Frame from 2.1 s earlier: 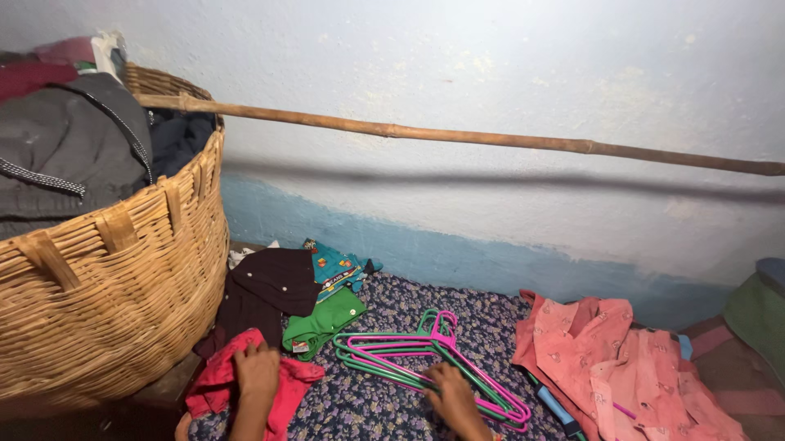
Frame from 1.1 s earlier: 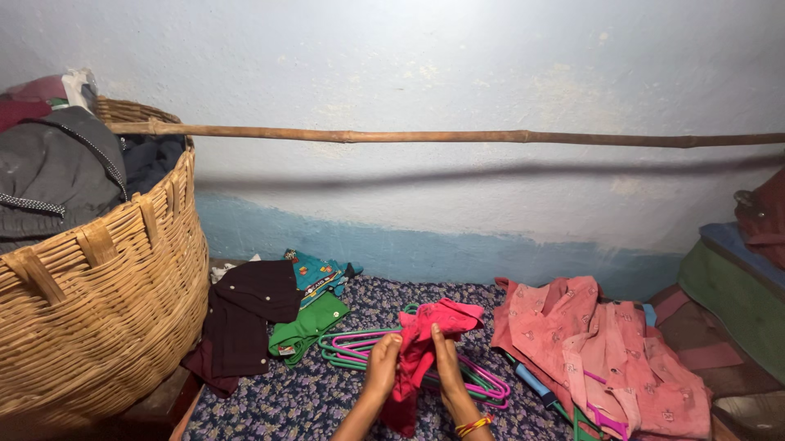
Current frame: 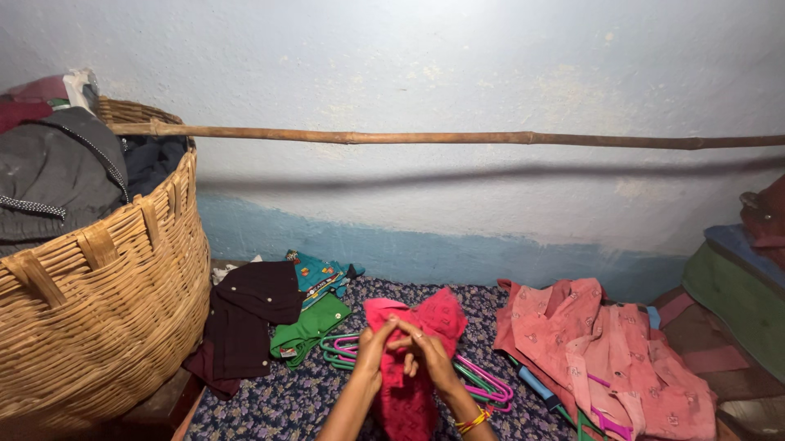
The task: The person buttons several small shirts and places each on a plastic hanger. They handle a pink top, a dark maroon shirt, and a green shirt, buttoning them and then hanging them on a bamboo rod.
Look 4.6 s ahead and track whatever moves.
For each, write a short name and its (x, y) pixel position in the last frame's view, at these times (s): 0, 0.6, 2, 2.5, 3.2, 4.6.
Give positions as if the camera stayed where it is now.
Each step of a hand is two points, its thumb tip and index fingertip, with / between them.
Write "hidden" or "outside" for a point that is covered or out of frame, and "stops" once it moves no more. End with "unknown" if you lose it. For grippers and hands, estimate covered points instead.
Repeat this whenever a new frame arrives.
small reddish-pink buttoned shirt: (411, 365) (397, 370) (414, 398) (413, 405) (410, 406) (383, 410)
left hand: (395, 322)/(399, 326) (403, 314)/(406, 315) (423, 349)/(422, 336) (423, 355)/(417, 344) (424, 345)/(417, 345) (379, 346)/(382, 352)
right hand: (417, 333)/(398, 322) (421, 347)/(420, 320) (432, 343)/(436, 336) (434, 353)/(438, 346) (429, 352)/(428, 341) (388, 357)/(391, 354)

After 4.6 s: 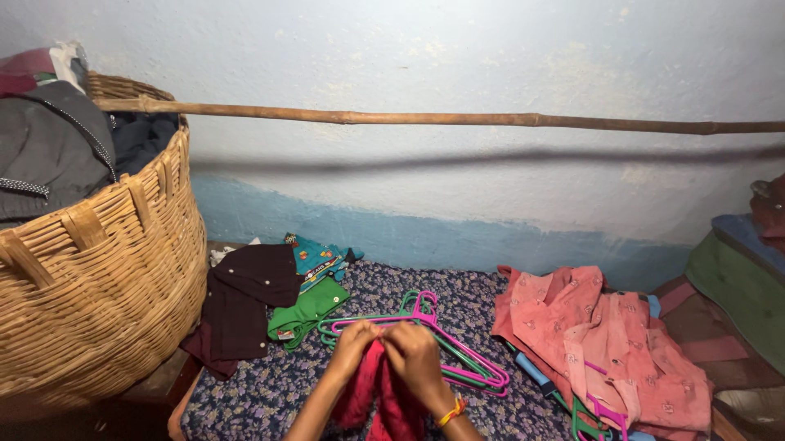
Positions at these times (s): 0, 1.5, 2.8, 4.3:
small reddish-pink buttoned shirt: (378, 392) (426, 386) (409, 401) (414, 383)
left hand: (375, 329)/(377, 335) (423, 347)/(419, 338) (408, 353)/(412, 357) (407, 355)/(394, 344)
right hand: (383, 340)/(386, 337) (435, 318)/(435, 321) (417, 353)/(417, 356) (431, 335)/(432, 339)

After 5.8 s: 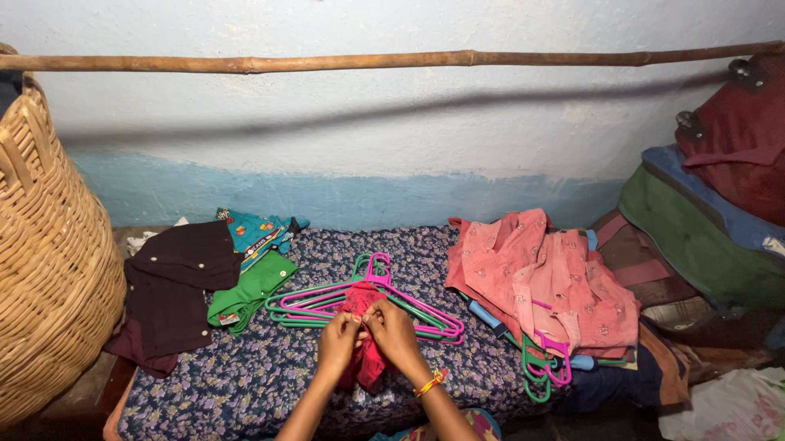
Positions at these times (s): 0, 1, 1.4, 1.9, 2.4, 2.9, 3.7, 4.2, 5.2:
small reddish-pink buttoned shirt: (364, 343) (348, 329) (351, 332) (339, 322) (350, 335) (339, 356) (337, 358) (342, 353) (343, 352)
left hand: (357, 317)/(361, 322) (333, 332)/(336, 339) (341, 328)/(341, 325) (334, 341)/(328, 328) (345, 341)/(345, 330) (331, 348)/(325, 338) (328, 348)/(324, 348) (331, 343)/(335, 344) (336, 345)/(342, 347)
right hand: (366, 315)/(370, 316) (340, 342)/(338, 330) (348, 325)/(349, 320) (346, 319)/(347, 315) (363, 315)/(363, 311) (340, 325)/(340, 320) (357, 331)/(357, 327) (336, 342)/(339, 335) (344, 342)/(343, 335)

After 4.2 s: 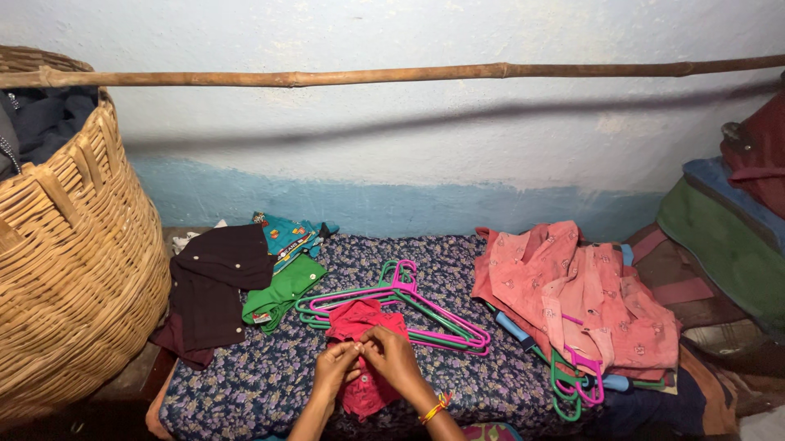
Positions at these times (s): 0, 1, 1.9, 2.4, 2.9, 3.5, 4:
left hand: (356, 347)/(360, 348) (361, 349)/(366, 352) (358, 345)/(359, 346) (366, 340)/(370, 340) (366, 329)/(366, 328) (363, 340)/(366, 341) (367, 339)/(370, 342)
right hand: (362, 346)/(365, 339) (369, 347)/(369, 340) (384, 325)/(383, 322) (385, 315)/(381, 313) (377, 325)/(375, 312) (371, 344)/(375, 340) (376, 338)/(381, 340)

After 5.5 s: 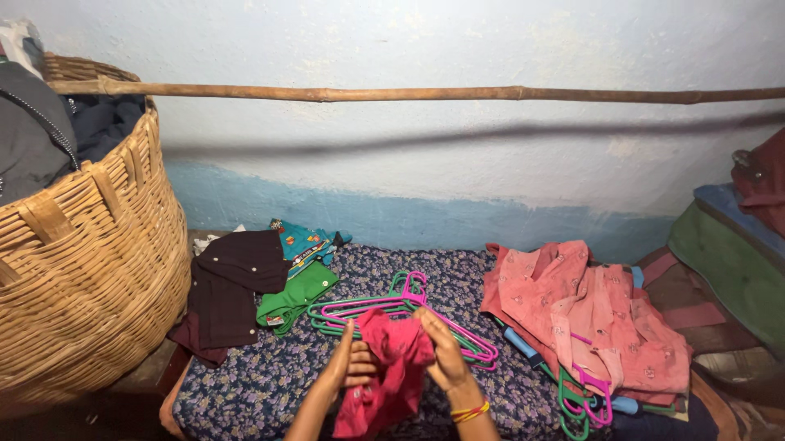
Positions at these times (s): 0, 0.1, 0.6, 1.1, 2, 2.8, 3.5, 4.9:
small reddish-pink buttoned shirt: (386, 370) (389, 376) (388, 360) (411, 351) (535, 313) (503, 320) (445, 331) (455, 333)
pink plastic hanger: (412, 318) (412, 318) (412, 318) (412, 318) (405, 313) (453, 217) (466, 204) (448, 267)
left hand: (351, 324)/(365, 346) (352, 322)/(377, 347) (415, 287)/(410, 293) (430, 275)/(441, 264) (357, 303)/(359, 295) (409, 258)/(418, 260) (403, 279)/(387, 285) (401, 295)/(392, 291)
right hand: (424, 319)/(414, 318) (418, 334)/(408, 337) (441, 305)/(429, 313) (464, 290)/(462, 297) (564, 288)/(549, 279) (498, 287)/(493, 289) (506, 312)/(531, 306) (568, 267)/(566, 256)

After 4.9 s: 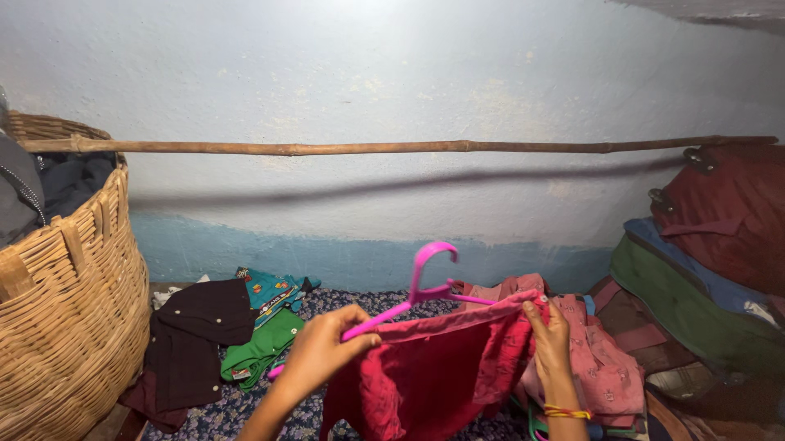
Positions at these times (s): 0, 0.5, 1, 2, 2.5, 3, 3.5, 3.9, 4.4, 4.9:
small reddish-pink buttoned shirt: (429, 374) (442, 389) (442, 389) (406, 392) (404, 385) (408, 388) (411, 376) (415, 377) (420, 401) (439, 385)
pink plastic hanger: (420, 309) (383, 316) (399, 326) (413, 334) (443, 322) (460, 326) (461, 333) (468, 334) (475, 354) (466, 344)
left hand: (377, 339)/(368, 336) (353, 321)/(356, 313) (366, 330)/(355, 325) (377, 328)/(371, 324) (368, 333)/(372, 328) (365, 362)/(368, 352) (293, 342)/(318, 315) (320, 322)/(330, 322) (393, 370)/(401, 369) (323, 329)/(326, 318)
right hand: (528, 302)/(525, 293) (508, 318)/(506, 306) (523, 310)/(511, 303) (444, 327)/(442, 308) (465, 315)/(467, 322) (481, 321)/(487, 334) (488, 329)/(494, 354) (504, 318)/(503, 338) (510, 317)/(492, 330) (488, 316)/(491, 339)

